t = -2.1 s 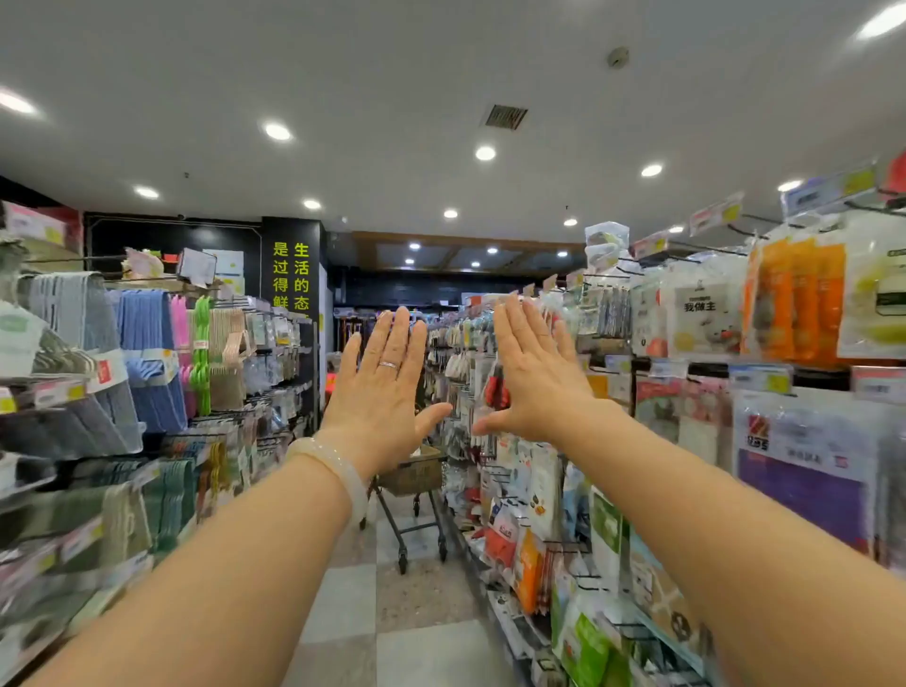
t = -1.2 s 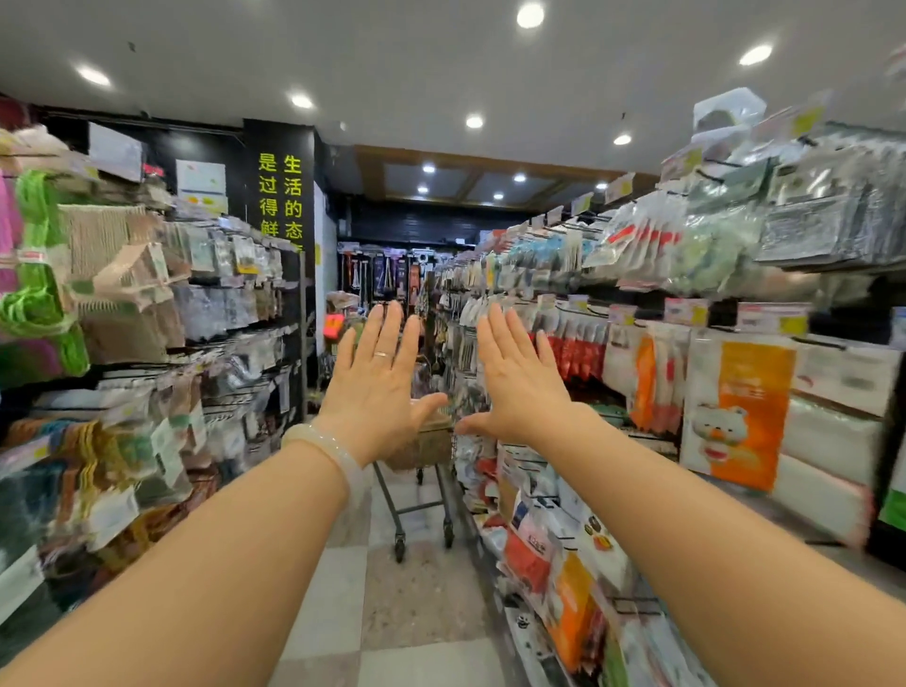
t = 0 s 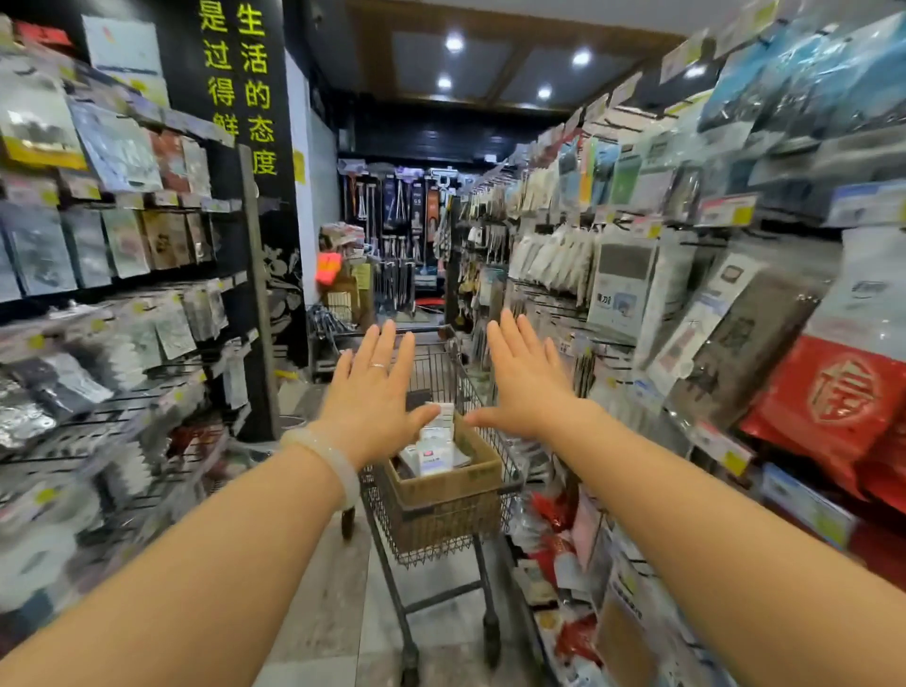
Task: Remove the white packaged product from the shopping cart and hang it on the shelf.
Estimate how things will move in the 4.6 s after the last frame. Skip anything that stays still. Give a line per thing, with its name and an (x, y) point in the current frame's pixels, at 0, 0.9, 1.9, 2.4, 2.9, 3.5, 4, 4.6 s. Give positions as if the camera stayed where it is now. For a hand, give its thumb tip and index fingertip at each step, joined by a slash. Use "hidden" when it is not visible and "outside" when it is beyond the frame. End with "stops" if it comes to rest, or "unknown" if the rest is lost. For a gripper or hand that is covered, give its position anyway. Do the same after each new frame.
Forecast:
white magic sponge pack: (435, 458) (435, 458) (436, 444) (434, 416) (469, 376) (606, 338) outside outside
left hand: (440, 396)/(409, 322) (426, 413)/(414, 390) (432, 427)/(423, 426) (434, 405)/(431, 408) (467, 368)/(470, 365) (579, 319)/(592, 304) (779, 206)/(813, 171) outside
right hand: (457, 410)/(490, 312) (430, 411)/(449, 382) (437, 436)/(443, 430) (438, 407)/(455, 410) (476, 368)/(488, 363) (591, 303)/(616, 278) (789, 165)/(897, 84) outside

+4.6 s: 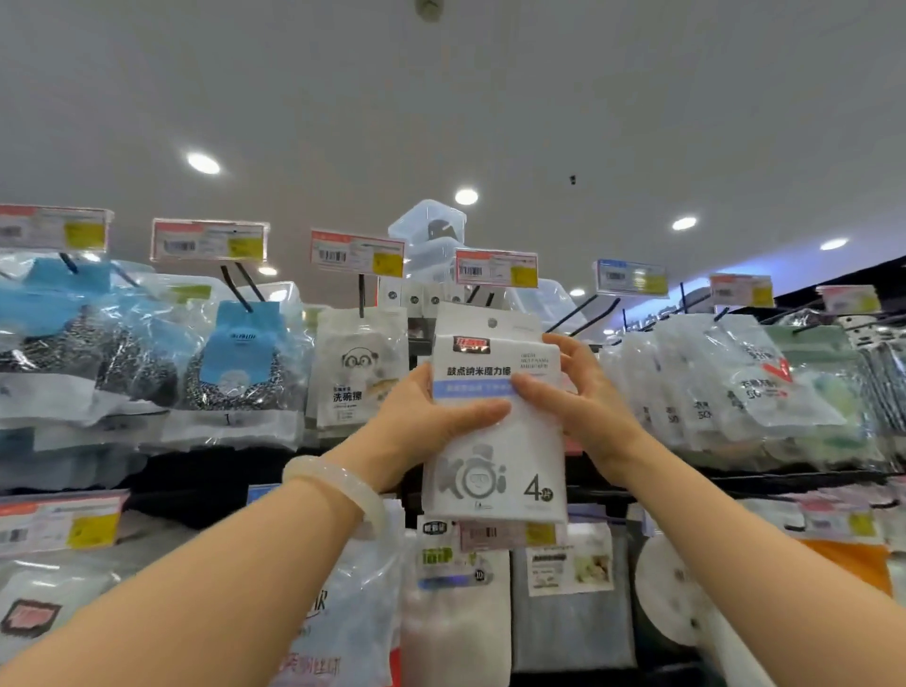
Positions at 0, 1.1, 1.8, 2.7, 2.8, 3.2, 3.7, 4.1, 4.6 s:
white magic sponge pack: (495, 416) (485, 368) (457, 387) stops
left hand: (504, 416)/(475, 380) (507, 357)/(475, 299) (482, 381)/(434, 326) (447, 460)/(458, 398) (433, 460)/(447, 390) outside unknown
right hand: (516, 380)/(532, 336) (514, 327)/(525, 297) (481, 361)/(493, 337) (466, 447)/(463, 382) (454, 452)/(453, 384) outside/(12, 451) unknown

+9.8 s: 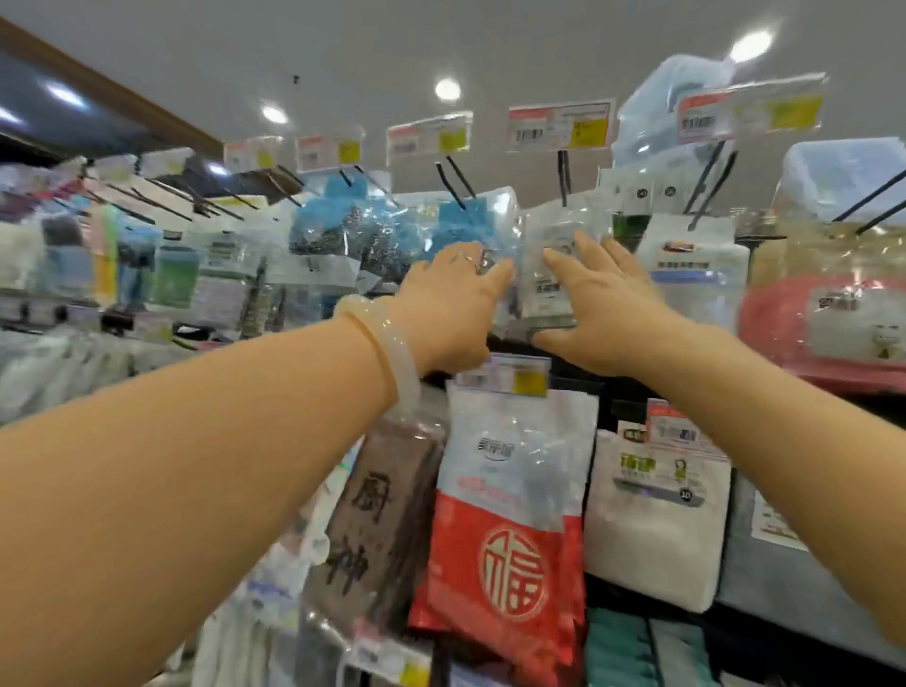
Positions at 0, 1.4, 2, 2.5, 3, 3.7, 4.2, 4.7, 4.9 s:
white magic sponge pack: outside outside outside outside outside outside outside (309, 562) (516, 531)
left hand: (487, 343)/(507, 255) outside outside outside outside outside outside (318, 631)/(271, 492) (542, 610)/(472, 471)
right hand: (526, 333)/(541, 240) outside outside outside outside outside outside (299, 604)/(384, 483) (511, 579)/(589, 446)

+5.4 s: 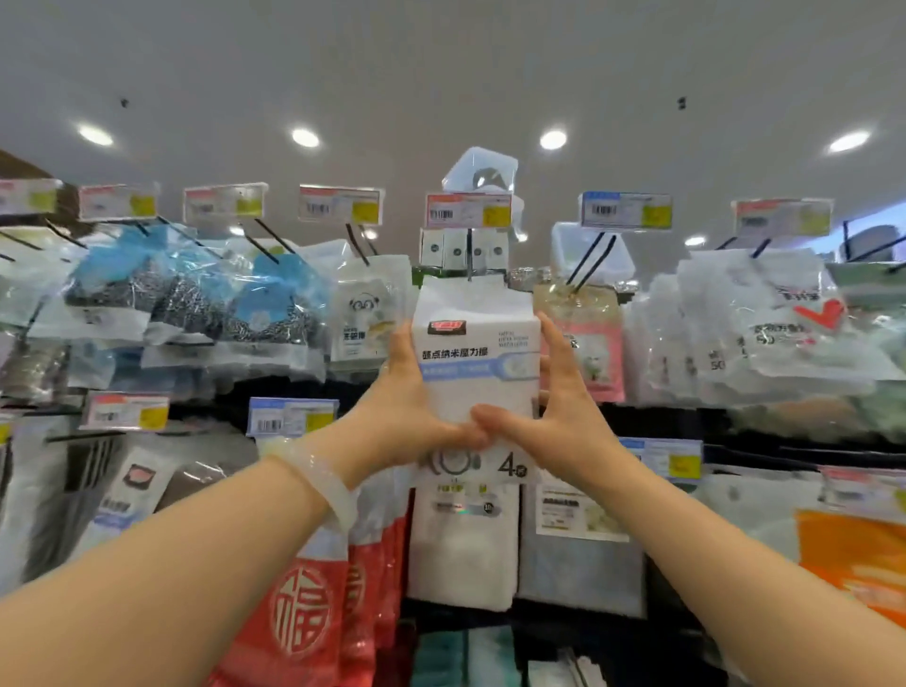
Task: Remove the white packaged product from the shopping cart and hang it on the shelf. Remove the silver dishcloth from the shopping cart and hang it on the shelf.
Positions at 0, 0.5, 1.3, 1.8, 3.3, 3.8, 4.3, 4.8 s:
white magic sponge pack: (477, 381) (462, 310) (461, 327) (463, 331) hidden hidden hidden hidden
left hand: (488, 431)/(432, 318) (468, 340)/(423, 252) (478, 354)/(438, 259) (469, 366)/(452, 283) outside unknown
right hand: (472, 411)/(530, 305) (461, 322)/(504, 242) (464, 343)/(485, 268) (469, 352)/(490, 293) outside unknown

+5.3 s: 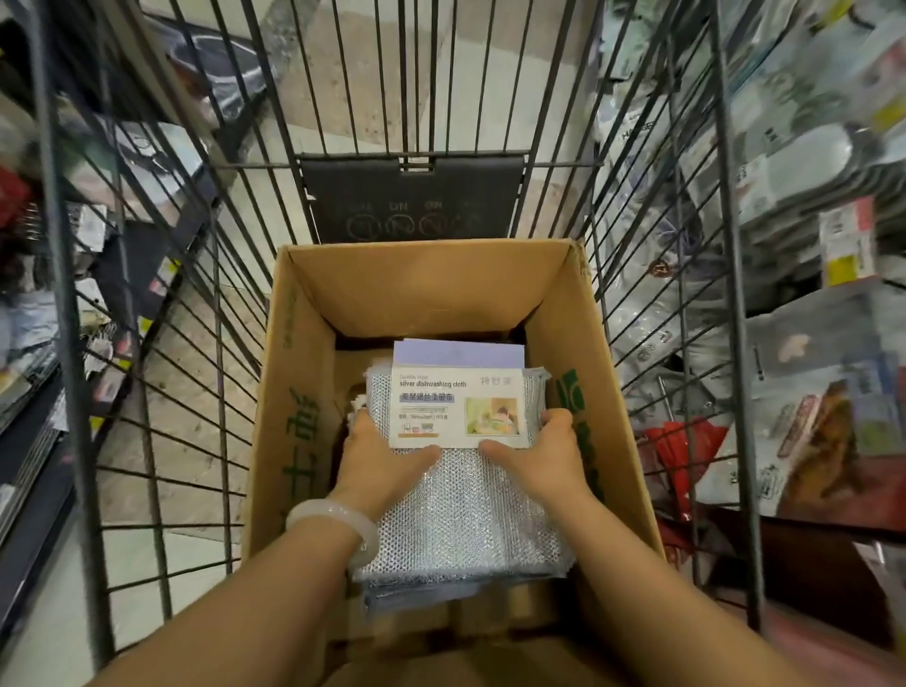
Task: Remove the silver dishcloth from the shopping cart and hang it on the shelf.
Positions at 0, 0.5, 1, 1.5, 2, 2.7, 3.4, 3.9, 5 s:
silver dishcloth packs with purple header: (459, 465) (450, 483) (451, 487) (474, 500) hidden hidden hidden hidden hidden
left hand: (433, 453)/(384, 414) (422, 477)/(364, 448) (422, 484)/(370, 452) (425, 491)/(402, 411) unknown
right hand: (479, 446)/(535, 417) (491, 455)/(545, 419) (489, 453)/(546, 407) (543, 484)/(577, 403) unknown

